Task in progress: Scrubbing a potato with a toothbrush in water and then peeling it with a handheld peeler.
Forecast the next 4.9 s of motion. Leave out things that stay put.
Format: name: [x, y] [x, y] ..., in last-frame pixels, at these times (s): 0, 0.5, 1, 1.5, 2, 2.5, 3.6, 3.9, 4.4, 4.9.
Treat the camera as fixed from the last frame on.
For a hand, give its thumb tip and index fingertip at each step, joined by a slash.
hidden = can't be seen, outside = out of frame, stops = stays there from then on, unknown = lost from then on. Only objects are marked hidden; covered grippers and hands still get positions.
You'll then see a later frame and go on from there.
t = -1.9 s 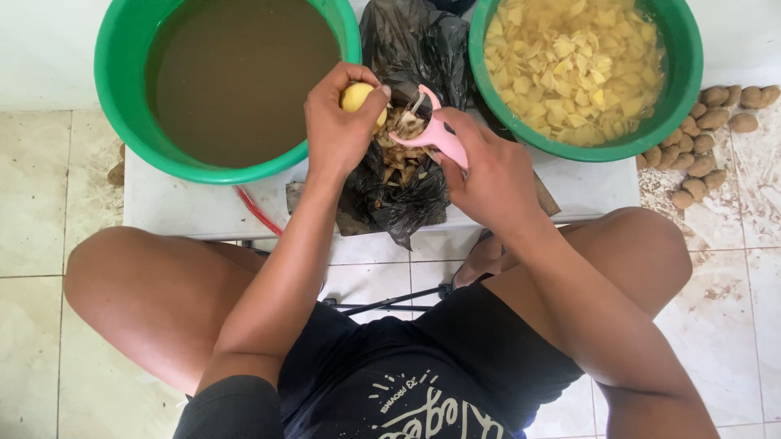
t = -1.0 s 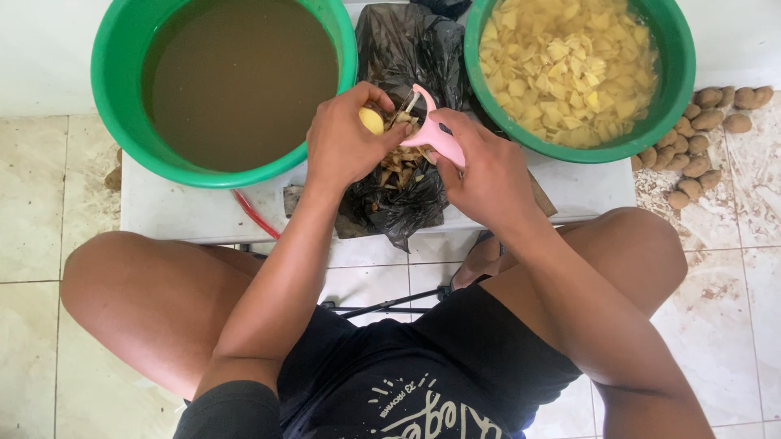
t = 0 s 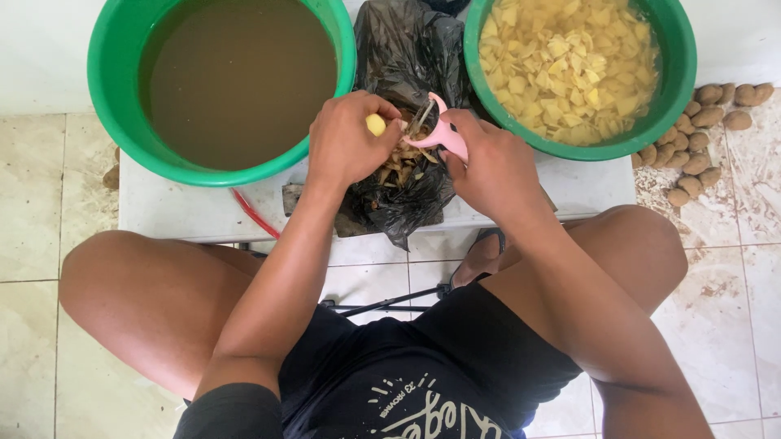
partly peeled potato: [376, 124] [375, 111] [367, 109] [375, 105] [374, 110] [375, 106] [374, 105] [372, 109] [340, 89] [382, 89]
pink Y-shaped peeler: [443, 132] [444, 117] [422, 130] [413, 131] [410, 137] [411, 139] [412, 133] [410, 138] [423, 134] [435, 125]
left hand: [396, 124]/[392, 122] [362, 84]/[390, 93] [349, 86]/[357, 78] [363, 80]/[387, 89] [363, 76]/[387, 100] [360, 71]/[385, 93] [355, 64]/[390, 94] [360, 64]/[387, 100] [303, 45]/[347, 66] [374, 79]/[377, 56]
right hand: [450, 156]/[445, 121] [447, 139]/[444, 107] [426, 151]/[422, 122] [417, 157]/[414, 119] [417, 159]/[409, 127] [416, 164]/[412, 129] [417, 156]/[415, 127] [418, 159]/[411, 126] [425, 158]/[425, 127] [439, 145]/[435, 116]

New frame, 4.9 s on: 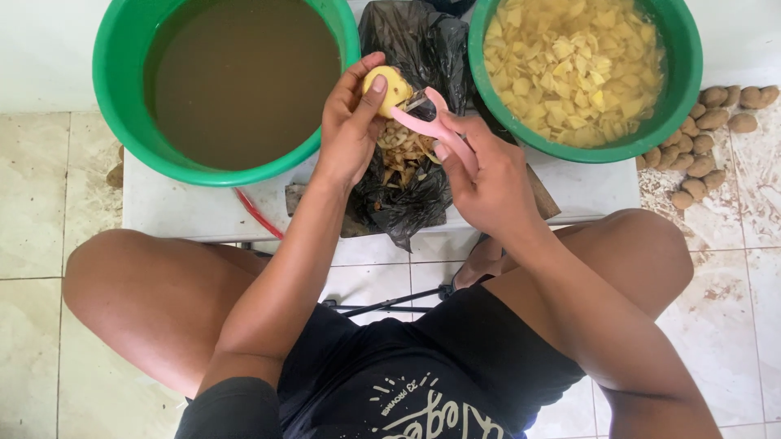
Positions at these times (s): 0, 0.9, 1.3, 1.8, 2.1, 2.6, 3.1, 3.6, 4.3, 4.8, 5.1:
partly peeled potato: [387, 91] [390, 112] [382, 111] [390, 110] [383, 117] [379, 115] [376, 116] [372, 114] [352, 100] [374, 115] [388, 131]
pink Y-shaped peeler: [441, 128] [421, 130] [413, 137] [424, 130] [416, 137] [411, 140] [409, 143] [406, 144] [396, 158] [445, 152] [445, 134]
left hand: [380, 81]/[382, 59] [361, 85]/[393, 78] [349, 87]/[384, 90] [361, 79]/[406, 85] [357, 86]/[385, 103] [360, 91]/[380, 103] [349, 92]/[373, 101] [346, 92]/[375, 100] [332, 69]/[362, 86] [367, 95]/[384, 107] [384, 103]/[409, 108]
right hand: [444, 149]/[440, 119] [421, 154]/[422, 123] [413, 164]/[415, 127] [424, 155]/[425, 123] [421, 162]/[418, 125] [407, 168]/[413, 136] [407, 170]/[410, 142] [402, 167]/[406, 140] [401, 184]/[400, 148] [458, 171]/[444, 133] [463, 154]/[447, 115]

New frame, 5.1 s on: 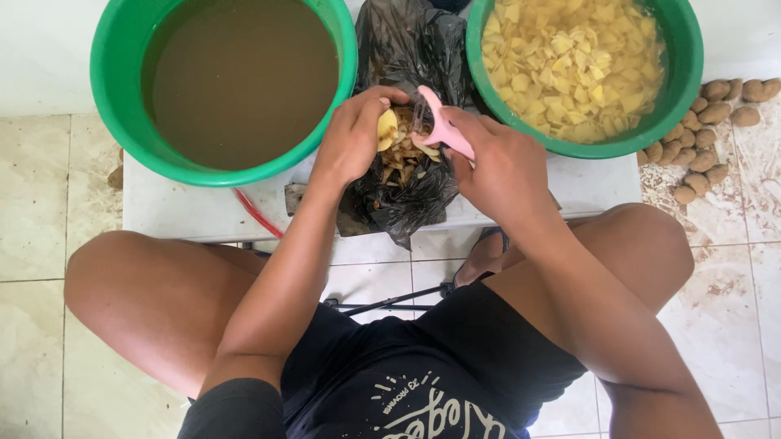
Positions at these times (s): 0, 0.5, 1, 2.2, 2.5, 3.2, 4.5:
partly peeled potato: [386, 128] [380, 110] [382, 106] [374, 106] [366, 92] [349, 93] [379, 106]
pink Y-shaped peeler: [443, 130] [441, 124] [421, 121] [434, 127] [438, 117] [429, 121] [407, 127]
left hand: [381, 100]/[407, 105] [364, 93]/[393, 86] [366, 85]/[395, 89] [414, 120]/[386, 97] [351, 75]/[377, 67] [337, 81]/[354, 67] [355, 71]/[390, 73]
right hand: [461, 151]/[444, 112] [447, 142]/[453, 107] [426, 145]/[421, 107] [445, 153]/[436, 101] [448, 144]/[440, 91] [433, 152]/[436, 98] [416, 153]/[411, 128]

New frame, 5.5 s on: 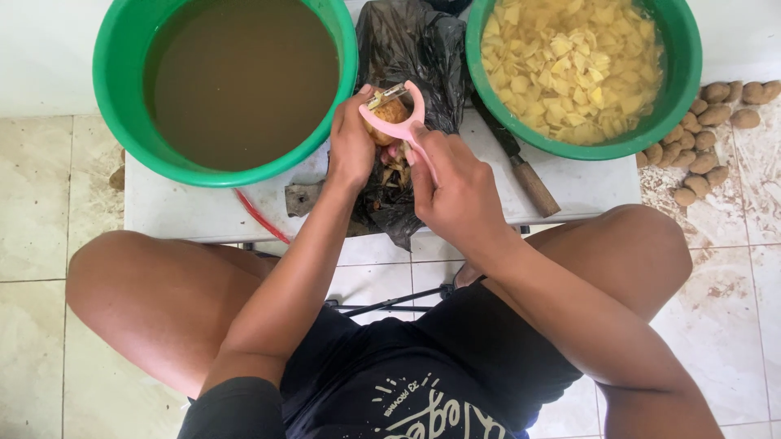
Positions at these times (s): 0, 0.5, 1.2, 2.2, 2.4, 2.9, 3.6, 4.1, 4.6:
partly peeled potato: [387, 116] [375, 115] [367, 112] [373, 108] [369, 107] [367, 106] [358, 104] stops
pink Y-shaped peeler: [410, 129] [399, 135] [391, 138] [402, 127] [398, 129] [396, 133] [393, 136] stops
left hand: [367, 89]/[396, 111] [347, 97]/[377, 98] [343, 100]/[365, 94] [345, 81]/[380, 91] [340, 84]/[377, 91] [330, 86]/[372, 94] [334, 84]/[369, 88] [336, 83]/[367, 91] [329, 82]/[362, 84]
right hand: [411, 152]/[409, 143] [397, 157]/[398, 141] [387, 164]/[389, 149] [416, 158]/[408, 127] [410, 160]/[402, 130] [405, 162]/[401, 133] [390, 162]/[394, 143] [386, 160]/[390, 141] [384, 163]/[386, 146]

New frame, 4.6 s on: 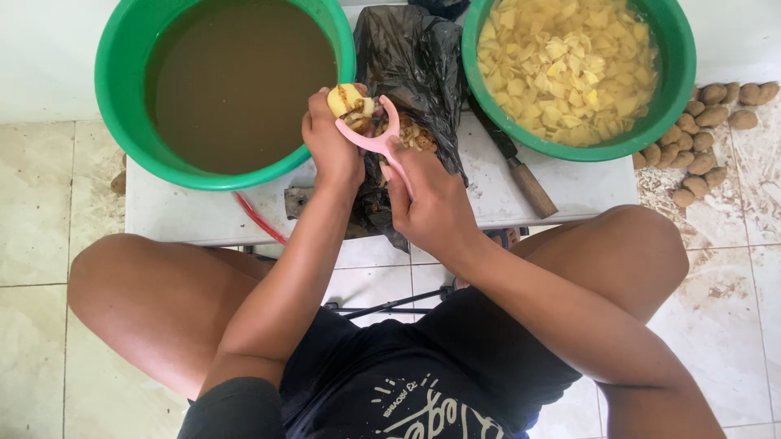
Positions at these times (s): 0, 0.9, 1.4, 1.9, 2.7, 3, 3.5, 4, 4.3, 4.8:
partly peeled potato: [351, 106] [360, 100] [349, 103] [351, 104] [353, 102] [339, 93] [357, 103] [359, 106] [362, 101] [379, 105]
pink Y-shaped peeler: [387, 143] [397, 138] [390, 145] [396, 143] [401, 141] [404, 148] [426, 139] [422, 132] [431, 110] [405, 124]
left hand: [327, 86]/[361, 88] [318, 68]/[372, 87] [305, 82]/[358, 88] [305, 87]/[354, 88] [314, 88]/[350, 84] [297, 76]/[335, 75] [386, 101]/[377, 96] [344, 91]/[377, 90] [348, 91]/[379, 80] [360, 92]/[388, 86]
right hand: [381, 166]/[384, 149] [405, 164]/[402, 140] [397, 173]/[395, 148] [402, 169]/[405, 152] [407, 164]/[412, 155] [412, 168]/[415, 157] [446, 161]/[428, 123] [430, 147]/[431, 117] [438, 131]/[437, 98] [411, 151]/[406, 115]

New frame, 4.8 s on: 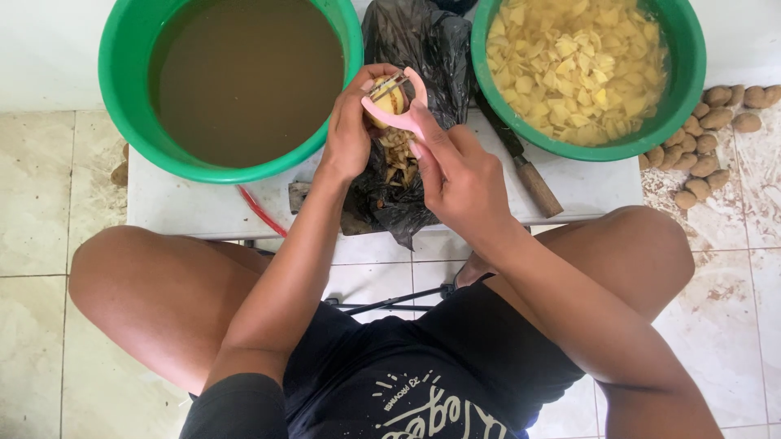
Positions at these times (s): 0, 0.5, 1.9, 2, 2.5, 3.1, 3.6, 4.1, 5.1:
partly peeled potato: [387, 100] [383, 99] [380, 99] [378, 101] [367, 100] [352, 88] [365, 91] [364, 81] [380, 83]
pink Y-shaped peeler: [414, 119] [408, 124] [406, 127] [404, 129] [400, 137] [398, 146] [436, 137] [459, 114] [463, 102]
left hand: [368, 86]/[396, 81] [353, 71]/[392, 81] [355, 72]/[389, 93] [352, 77]/[387, 94] [339, 78]/[377, 89] [313, 62]/[356, 75] [360, 65]/[370, 71] [365, 71]/[366, 44] [370, 74]/[378, 48]
right hand: [419, 148]/[416, 111] [411, 154]/[410, 114] [410, 154]/[408, 120] [407, 157]/[406, 122] [402, 166]/[401, 127] [405, 171]/[398, 137] [462, 158]/[437, 110] [464, 131]/[470, 102] [472, 120]/[472, 93]

